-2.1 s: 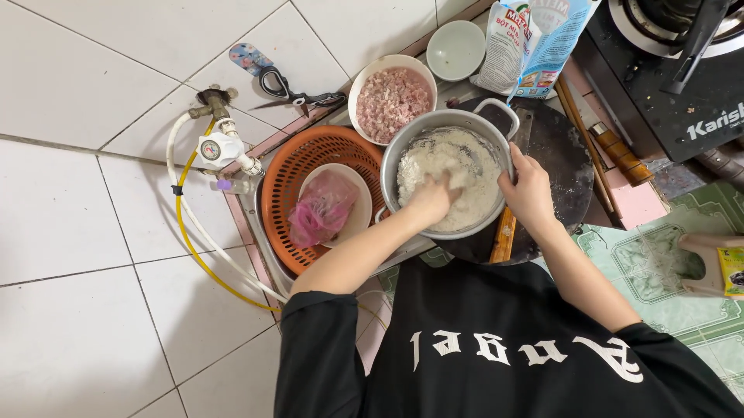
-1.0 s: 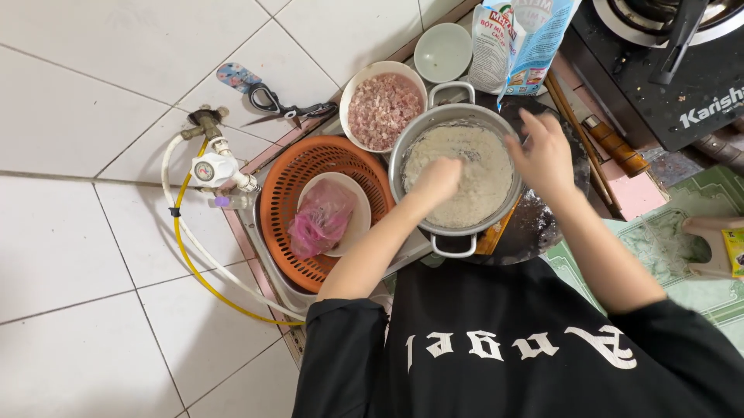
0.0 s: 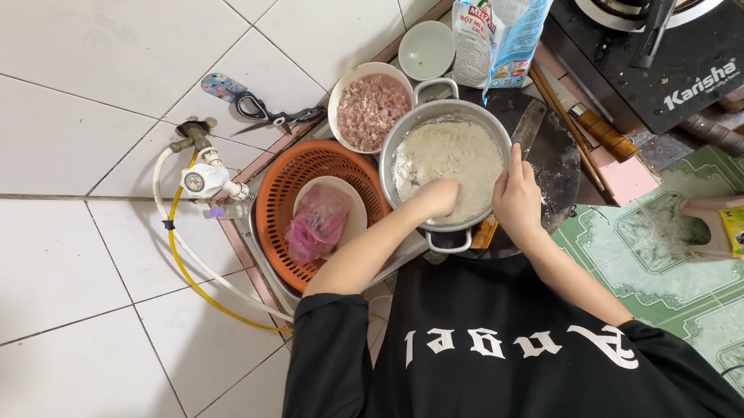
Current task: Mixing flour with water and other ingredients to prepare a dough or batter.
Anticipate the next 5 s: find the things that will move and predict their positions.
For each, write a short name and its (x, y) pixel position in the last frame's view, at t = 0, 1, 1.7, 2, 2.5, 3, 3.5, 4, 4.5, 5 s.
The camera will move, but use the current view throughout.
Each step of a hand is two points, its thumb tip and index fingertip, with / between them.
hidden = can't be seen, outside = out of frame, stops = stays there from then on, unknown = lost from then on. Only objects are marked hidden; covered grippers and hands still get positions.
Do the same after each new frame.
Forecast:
left hand: (447, 198)/(452, 193) (435, 202)/(453, 196) (455, 200)/(483, 189) (430, 188)/(437, 166) (448, 154)/(446, 139) (452, 163)/(450, 158) (488, 171)/(487, 155) (454, 160)/(455, 162) (450, 187)/(453, 168) (447, 198)/(451, 194)
right hand: (503, 175)/(518, 146) (502, 172)/(516, 144) (501, 170)/(514, 141) (502, 171)/(514, 143) (502, 161)/(510, 133) (504, 137)/(505, 107) (515, 208)/(517, 180) (521, 182)/(518, 155) (504, 147)/(503, 139) (498, 149)/(504, 146)

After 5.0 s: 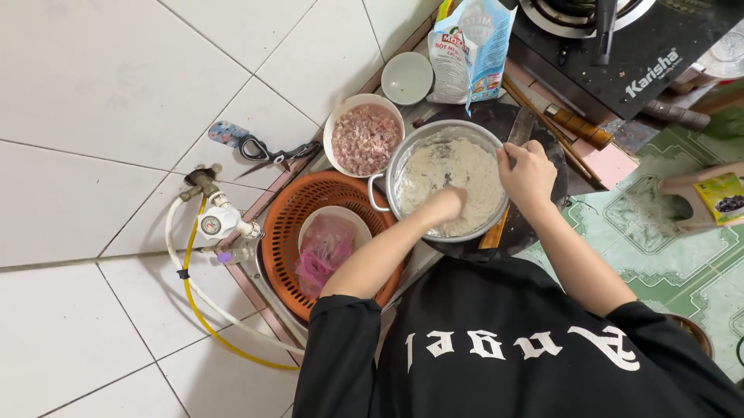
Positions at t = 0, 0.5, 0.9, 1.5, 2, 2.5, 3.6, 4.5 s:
left hand: (455, 207)/(458, 202) (475, 207)/(478, 184) (462, 171)/(450, 181) (435, 197)/(460, 174) (443, 179)/(442, 180) (474, 212)/(484, 181) (461, 213)/(469, 199) (453, 202)/(451, 191)

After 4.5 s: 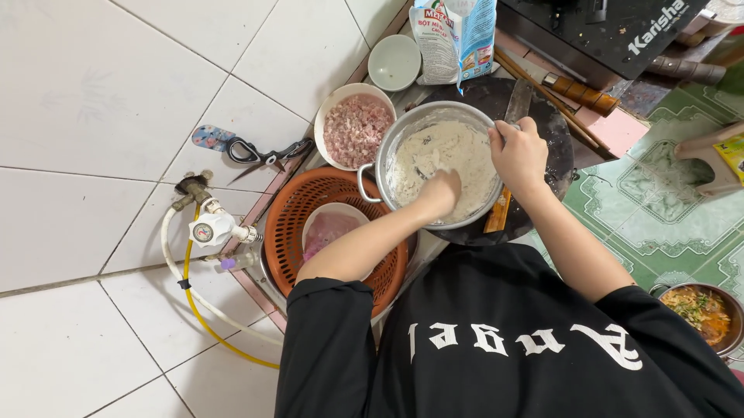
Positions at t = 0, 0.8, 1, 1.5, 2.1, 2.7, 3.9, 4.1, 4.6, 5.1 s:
left hand: (449, 191)/(447, 180) (452, 146)/(440, 145) (460, 179)/(455, 177) (447, 163)/(449, 163) (472, 154)/(469, 145) (464, 175)/(465, 171) (448, 174)/(444, 175) (448, 148)/(439, 138) (456, 183)/(461, 178) (458, 180)/(438, 150)

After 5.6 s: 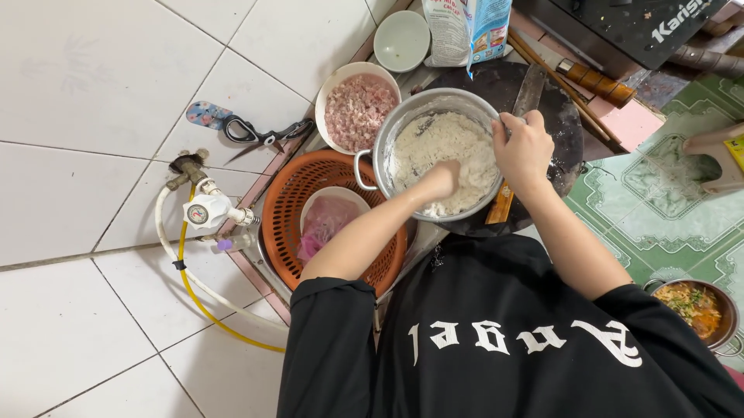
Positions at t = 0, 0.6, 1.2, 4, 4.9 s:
crumbly flour dough: (442, 160) (447, 164) (456, 166) (461, 159) (461, 159)
left hand: (451, 185)/(451, 176) (464, 165)/(477, 137) (454, 147)/(458, 142) unknown
right hand: (495, 123)/(502, 118) (492, 114)/(497, 107) (525, 138)/(543, 109) outside outside

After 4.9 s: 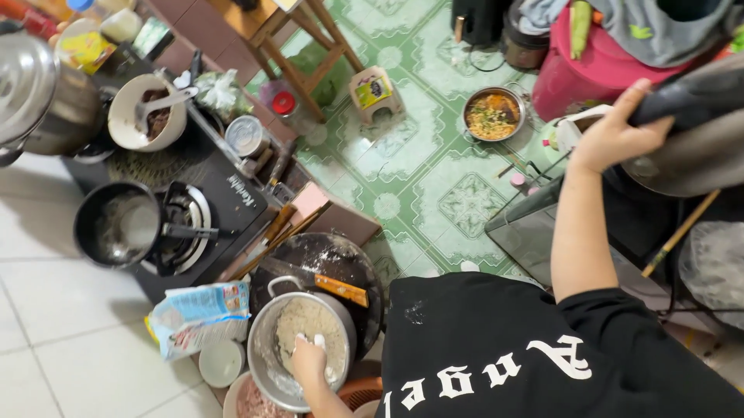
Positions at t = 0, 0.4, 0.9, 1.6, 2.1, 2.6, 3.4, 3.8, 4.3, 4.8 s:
steel electric kettle with black handle: (692, 134) hidden hidden (325, 224) (311, 227) (294, 255) (274, 285) (268, 279) (273, 279) (291, 266)
left hand: (319, 336)/(303, 337) (322, 333)/(308, 332) (312, 337)/(303, 334) (299, 365)/(297, 356) (301, 373)/(297, 365) (301, 383)/(297, 374) (297, 392)/(294, 382) (297, 390)/(294, 380) (296, 386)/(293, 376) (290, 386)/(288, 374)

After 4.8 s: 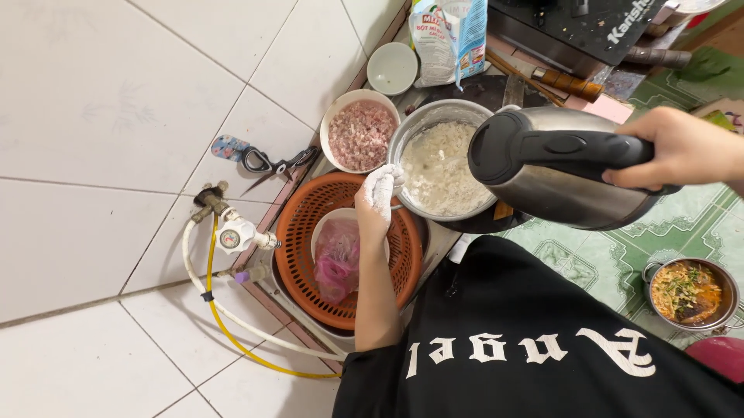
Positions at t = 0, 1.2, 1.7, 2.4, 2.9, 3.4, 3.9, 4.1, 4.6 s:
metal pot with two handles: (446, 160) (446, 160) (446, 160) (446, 160) (446, 160) (442, 188) stops
steel electric kettle with black handle: (566, 165) outside outside (673, 7) stops
crumbly flour dough: (443, 170) (443, 170) (443, 170) (443, 170) (435, 188) (437, 193) (441, 201) (438, 195) (441, 195)
left hand: (387, 176)/(393, 167) (418, 173)/(421, 165) (449, 180)/(447, 171) (446, 191)/(440, 179) (477, 197)/(474, 198) (471, 199)/(470, 199) (453, 188)/(454, 183) (462, 200)/(460, 198) (437, 187)/(437, 187)
right hand: (610, 186)/(624, 177) outside outside (673, 26)/outside (499, 178)/(521, 140) (498, 185)/(523, 145) stops

